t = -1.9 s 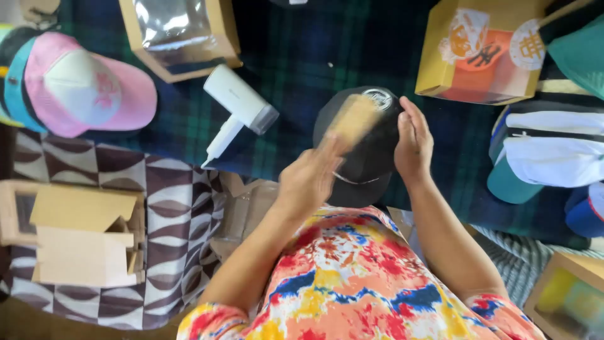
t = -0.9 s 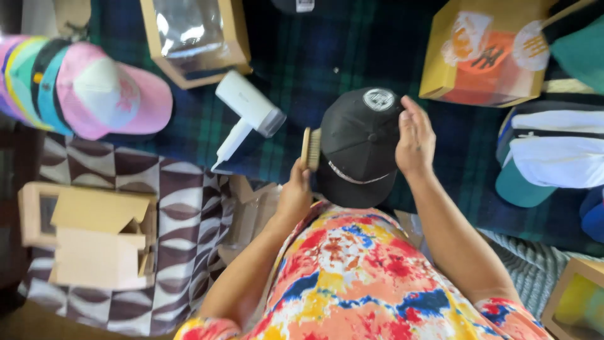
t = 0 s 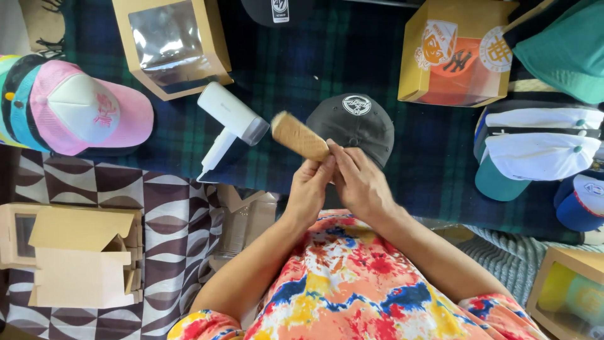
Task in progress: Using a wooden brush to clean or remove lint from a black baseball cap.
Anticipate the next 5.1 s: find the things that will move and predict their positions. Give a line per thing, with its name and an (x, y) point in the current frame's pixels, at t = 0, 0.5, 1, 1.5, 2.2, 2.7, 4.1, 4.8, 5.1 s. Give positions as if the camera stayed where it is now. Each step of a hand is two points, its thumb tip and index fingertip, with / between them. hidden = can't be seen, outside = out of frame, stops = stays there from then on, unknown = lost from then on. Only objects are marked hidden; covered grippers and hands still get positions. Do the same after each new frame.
wooden brush: (302, 138) (369, 82) (364, 85) (365, 91) (383, 86) (402, 126) (388, 114) (398, 131) (361, 159)
black baseball cap with white logo: (351, 137) (346, 153) stops
left hand: (332, 157)/(338, 152) (313, 187)/(310, 183) (325, 181)/(314, 161) (359, 181)/(360, 159) (357, 182)/(359, 158) (344, 101)/(351, 93) (340, 98)/(345, 92) (313, 180)/(307, 166) (311, 181)/(309, 175)
right hand: (330, 165)/(329, 144) (392, 93)/(388, 86) (387, 114)/(384, 94) (389, 109)/(386, 100) (401, 114)/(400, 94) (406, 154)/(407, 141) (406, 125)/(402, 120) (406, 159)/(406, 144) (375, 187)/(381, 177)

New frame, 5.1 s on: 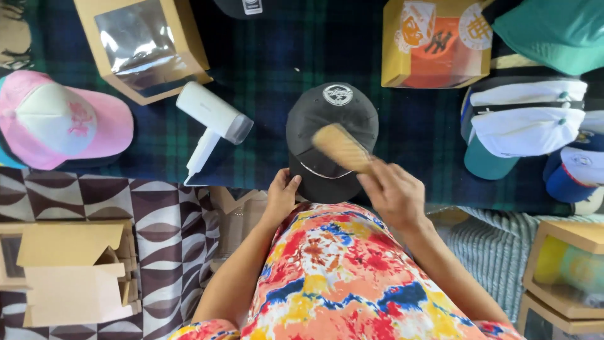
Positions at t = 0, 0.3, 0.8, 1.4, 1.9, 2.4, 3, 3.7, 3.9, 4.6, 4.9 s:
wooden brush: (343, 149) (390, 121) (378, 109) (308, 80) (330, 84) (310, 71) (337, 111) (345, 69) (314, 88) (279, 115) (276, 155)
left hand: (297, 176)/(296, 169) (298, 176)/(296, 171) (296, 178)/(294, 174) (303, 114)/(313, 123) (308, 88)/(286, 103) (299, 67)/(285, 81) (314, 114)/(286, 126) (321, 87)/(300, 99) (290, 97)/(279, 122) (273, 146)/(266, 160) (274, 177)/(278, 191)
right hand: (359, 176)/(365, 165) (398, 147)/(398, 149) (389, 125)/(389, 138) (323, 163)/(322, 141) (320, 171)/(309, 161) (318, 168)/(306, 164) (381, 136)/(378, 124) (353, 151)/(356, 132) (336, 163)/(330, 152) (335, 168)/(334, 155) (333, 169)/(341, 149)

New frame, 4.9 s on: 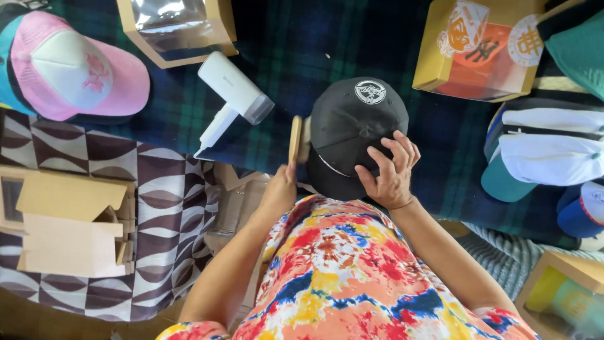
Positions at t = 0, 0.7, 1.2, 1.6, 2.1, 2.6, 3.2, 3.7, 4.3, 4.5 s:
wooden brush: (297, 142) (350, 110) (323, 89) (353, 65) (373, 54) (349, 127) (355, 129) (338, 152) (400, 84) (420, 100)
left hand: (292, 164)/(293, 178) (324, 140)/(310, 143) (304, 117)/(296, 123) (326, 78)/(310, 88) (345, 73)/(322, 81) (328, 158)/(318, 166) (345, 168)/(348, 166) (315, 171)/(296, 150) (312, 175)/(312, 167) (312, 173)/(312, 166)
right hand: (356, 168)/(369, 149) (359, 165)/(373, 147) (362, 166)/(375, 147) (360, 167)/(373, 150) (358, 168)/(371, 150) (358, 168)/(371, 150) (348, 184)/(356, 162) (359, 184)/(359, 159) (420, 112)/(412, 109) (431, 125)/(429, 120)

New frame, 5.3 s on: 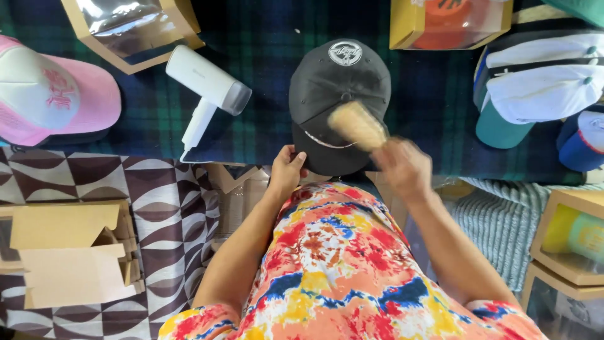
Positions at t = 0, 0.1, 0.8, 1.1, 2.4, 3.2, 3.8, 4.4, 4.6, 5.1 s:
wooden brush: (360, 127) (417, 96) (317, 163) (361, 163) (405, 109) (405, 109) (405, 109) (405, 109) (410, 124) (374, 119)
black baseball cap with white logo: (338, 107) (336, 107) (341, 102) (334, 110) (337, 110) (344, 6) (344, 107) (346, 112) (349, 118) (352, 120)
left hand: (302, 154)/(303, 149) (302, 154)/(302, 149) (290, 144)/(299, 147) (295, 145)/(297, 146) (293, 96)/(293, 86) (291, 10)/(292, 2) (307, 146)/(308, 141) (300, 129)/(298, 126) (306, 141)/(303, 136) (313, 141)/(304, 124)
right hand: (377, 151)/(385, 154) (418, 129)/(423, 129) (341, 174)/(346, 171) (380, 175)/(387, 172) (392, 85)/(368, 83) outside (385, 128)/(395, 94) (428, 97)/(427, 98) (410, 143)/(416, 129) (389, 149)/(390, 157)

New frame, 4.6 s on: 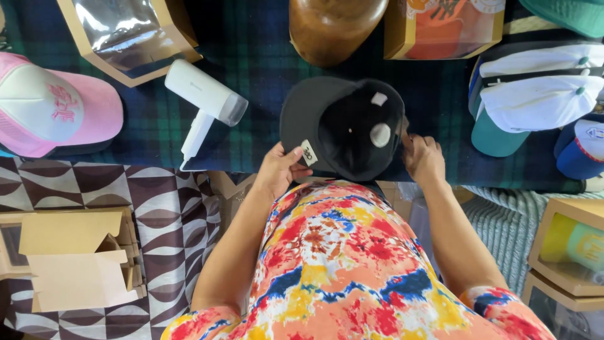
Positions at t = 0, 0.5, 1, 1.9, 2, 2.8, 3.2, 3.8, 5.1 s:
wooden brush: (405, 132) (364, 131) (340, 100) (359, 96) (324, 156) (346, 94) (324, 147) (316, 163) (341, 114)
black baseball cap with white logo: (343, 127) (347, 130) (354, 147) (351, 136) (356, 135) (350, 134) (355, 137) (358, 135) (350, 137)
left hand: (302, 151)/(299, 145) (308, 150)/(300, 134) (314, 167)/(312, 159) (316, 165)/(313, 158) (317, 165)/(314, 158) (319, 165)/(317, 158) (320, 167)/(316, 160) (314, 168)/(310, 164) (313, 166)/(310, 161)
right hand: (406, 151)/(413, 136) (382, 159)/(383, 167) (361, 123)/(364, 138) (369, 119)/(365, 131) (348, 163)/(356, 172) (364, 119)/(364, 133) (344, 159)/(353, 166) (335, 167)/(344, 171) (357, 135)/(359, 143)

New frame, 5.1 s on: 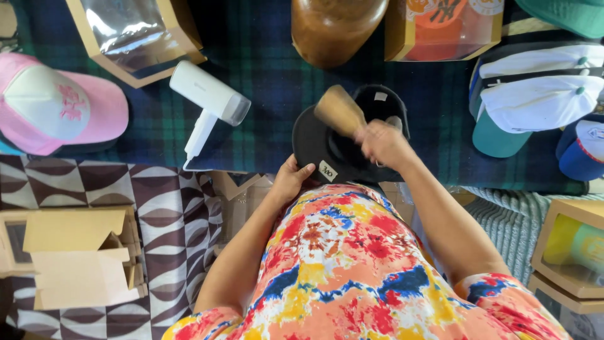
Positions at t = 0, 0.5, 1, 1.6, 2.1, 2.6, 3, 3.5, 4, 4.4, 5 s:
wooden brush: (342, 112) (312, 163) (340, 104) (330, 120) (371, 79) (324, 144) (360, 97) (329, 174) (381, 129) (348, 173) (351, 169)
black baseball cap with white logo: (351, 136) (358, 131) (355, 133) (357, 135) (352, 130) (350, 130) (349, 126) (338, 112) stops
left hand: (314, 165)/(312, 160) (323, 173)/(327, 167) (321, 164)/(317, 159) (321, 165)/(320, 160) (319, 163)/(317, 160) (308, 154)/(303, 143) (317, 158)/(314, 144) (311, 138)/(310, 139) (315, 143)/(313, 141) (319, 144)/(316, 140) (323, 143)/(320, 138)
right hand: (359, 134)/(360, 142) (332, 166)/(341, 170) (355, 126)/(357, 134) (347, 138)/(354, 144) (380, 106)/(373, 116) (344, 153)/(351, 158) (373, 119)/(379, 131) (347, 181)/(352, 184) (392, 148)/(394, 161) (367, 183)/(374, 186) (368, 182)/(375, 183)

